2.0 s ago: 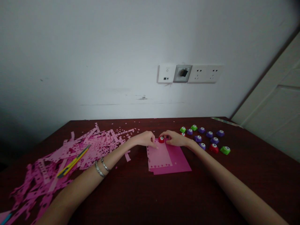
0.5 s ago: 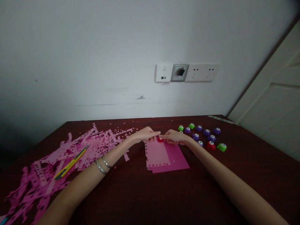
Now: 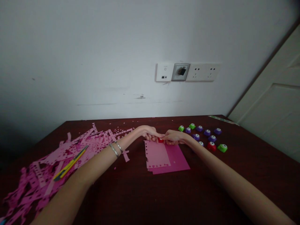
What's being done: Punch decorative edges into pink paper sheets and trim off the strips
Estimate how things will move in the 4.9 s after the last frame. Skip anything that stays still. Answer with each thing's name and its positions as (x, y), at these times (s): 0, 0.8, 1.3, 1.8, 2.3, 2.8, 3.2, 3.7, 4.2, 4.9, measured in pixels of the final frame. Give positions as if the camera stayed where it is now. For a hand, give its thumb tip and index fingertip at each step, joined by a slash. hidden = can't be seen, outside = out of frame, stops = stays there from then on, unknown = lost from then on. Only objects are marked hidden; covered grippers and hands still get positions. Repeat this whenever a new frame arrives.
left hand: (165, 139)/(157, 143) (166, 138)/(156, 141) (157, 144)/(148, 144) (157, 150)/(149, 148) (158, 148)/(150, 148) (162, 135)/(155, 142) (165, 138)/(156, 142) (165, 139)/(156, 142) (159, 137)/(154, 140) (170, 166)/(163, 147)
right hand: (159, 140)/(166, 144) (160, 138)/(167, 143) (162, 142)/(160, 137) (161, 141)/(159, 137) (163, 138)/(162, 137) (159, 138)/(167, 142) (162, 139)/(166, 143) (162, 140)/(166, 143) (161, 135)/(166, 139) (164, 142)/(160, 138)

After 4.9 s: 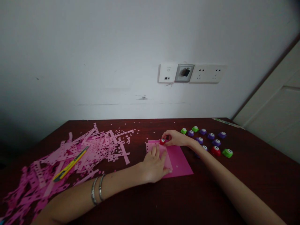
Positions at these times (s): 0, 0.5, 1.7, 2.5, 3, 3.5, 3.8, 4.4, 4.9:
small red craft punch: (163, 141) (163, 141) (164, 138) (172, 135) (176, 133) stops
right hand: (166, 145)/(162, 141) (167, 144)/(163, 141) (166, 141)/(163, 139) (173, 136)/(178, 140) (177, 135)/(177, 134) (174, 135)/(173, 134) (168, 155)/(167, 149) (167, 155)/(167, 145) (166, 153)/(167, 152)

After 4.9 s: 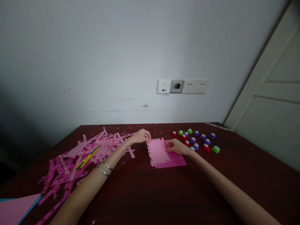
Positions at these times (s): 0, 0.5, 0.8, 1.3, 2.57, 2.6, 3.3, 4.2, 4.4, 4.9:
light pink punched sheet: (158, 152) (163, 132) (165, 131) (169, 142) (183, 186) stops
dark pink paper stack: (172, 158) (172, 158) (172, 158) (172, 158) (165, 153) (165, 153) (158, 139) (170, 114) (178, 117) (166, 142)
left hand: (152, 141)/(150, 141) (143, 124)/(142, 128) (147, 130)/(146, 134) (147, 137)/(148, 138) (156, 148)/(152, 143) (156, 148)/(153, 143) (146, 134)/(146, 131) (170, 158)/(173, 150) (160, 149)/(161, 141) (138, 134)/(141, 132)
right hand: (165, 150)/(166, 149) (171, 132)/(172, 135) (174, 131)/(175, 135) (178, 142)/(179, 145) (172, 159)/(177, 160) (172, 159)/(177, 160) (163, 134)/(164, 133) (178, 115)/(177, 117) (184, 119)/(184, 121) (172, 140)/(175, 144)

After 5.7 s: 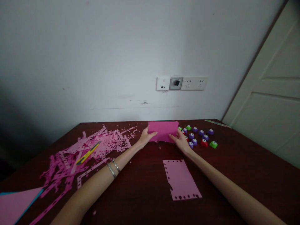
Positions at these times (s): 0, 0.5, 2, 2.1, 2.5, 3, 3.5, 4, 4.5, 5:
light pink punched sheet: (181, 179) (181, 179) (180, 179) (175, 168) (160, 152) stops
dark pink paper stack: (163, 131) (163, 130) (166, 137) stops
large red craft punch: (204, 143) (204, 143) (204, 143) (204, 143) (204, 143) (204, 143) (189, 135) (181, 138) (177, 137) (174, 137)
left hand: (157, 132)/(156, 127) (155, 130)/(157, 127) (168, 160)/(168, 158) (166, 151)/(167, 150) (159, 125)/(161, 123) (164, 134)/(167, 133) (176, 141)/(177, 141) (178, 142)/(180, 145) (174, 139)/(173, 146) (169, 139)/(171, 143)
right hand: (169, 134)/(170, 130) (172, 133)/(169, 130) (183, 163)/(184, 163) (180, 159)/(182, 159) (175, 140)/(174, 138) (203, 143)/(200, 137) (189, 139)/(189, 133) (181, 143)/(180, 137) (176, 142)/(175, 135) (174, 139)/(172, 135)

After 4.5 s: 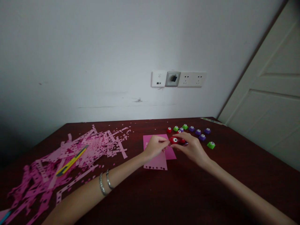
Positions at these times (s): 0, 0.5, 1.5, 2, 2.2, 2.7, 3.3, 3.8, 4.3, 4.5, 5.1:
large red craft punch: (174, 141) (171, 140) (174, 136) (186, 130) (202, 139) (205, 151) stops
large red craft punch: (183, 141) (183, 141) (183, 141) (183, 141) (183, 141) (183, 141) (180, 133) (177, 130) (175, 129) stops
left hand: (170, 142)/(170, 150) (165, 142)/(168, 146) (127, 124)/(125, 125) unknown
right hand: (173, 145)/(172, 137) (171, 143)/(169, 137) (177, 137)/(169, 131) (189, 130)/(181, 126) (200, 142)/(198, 139) (198, 142)/(193, 140) (182, 134)/(180, 135) (181, 131)/(177, 131) (177, 129)/(175, 129) stops

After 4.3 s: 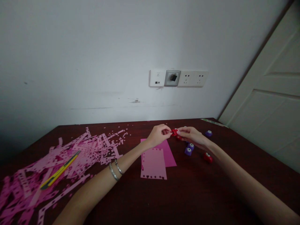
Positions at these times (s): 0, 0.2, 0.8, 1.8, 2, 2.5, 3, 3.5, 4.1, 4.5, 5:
small red craft punch: (168, 133) (168, 133) (168, 133) (168, 133) (168, 133) (168, 133) (168, 133) (168, 133) (169, 132) (168, 131) (164, 128)
large red craft punch: (175, 133) (174, 132) (173, 133) (171, 132) (172, 132) (173, 130) (178, 141) stops
left hand: (171, 134)/(172, 133) (171, 134)/(172, 134) (169, 133)/(170, 134) (169, 132)/(170, 133) (168, 132)/(169, 133) (167, 132)/(167, 132) (142, 138)/(142, 138) (120, 128)/(119, 129) (169, 136)/(171, 131) (170, 133)/(171, 132) (163, 128)/(166, 127)
right hand: (177, 133)/(174, 133) (176, 133)/(174, 133) (175, 133)/(173, 134) (174, 132)/(173, 134) (173, 133)/(172, 134) (176, 131)/(174, 131) (178, 142)/(181, 145) (181, 142)/(179, 140) unknown

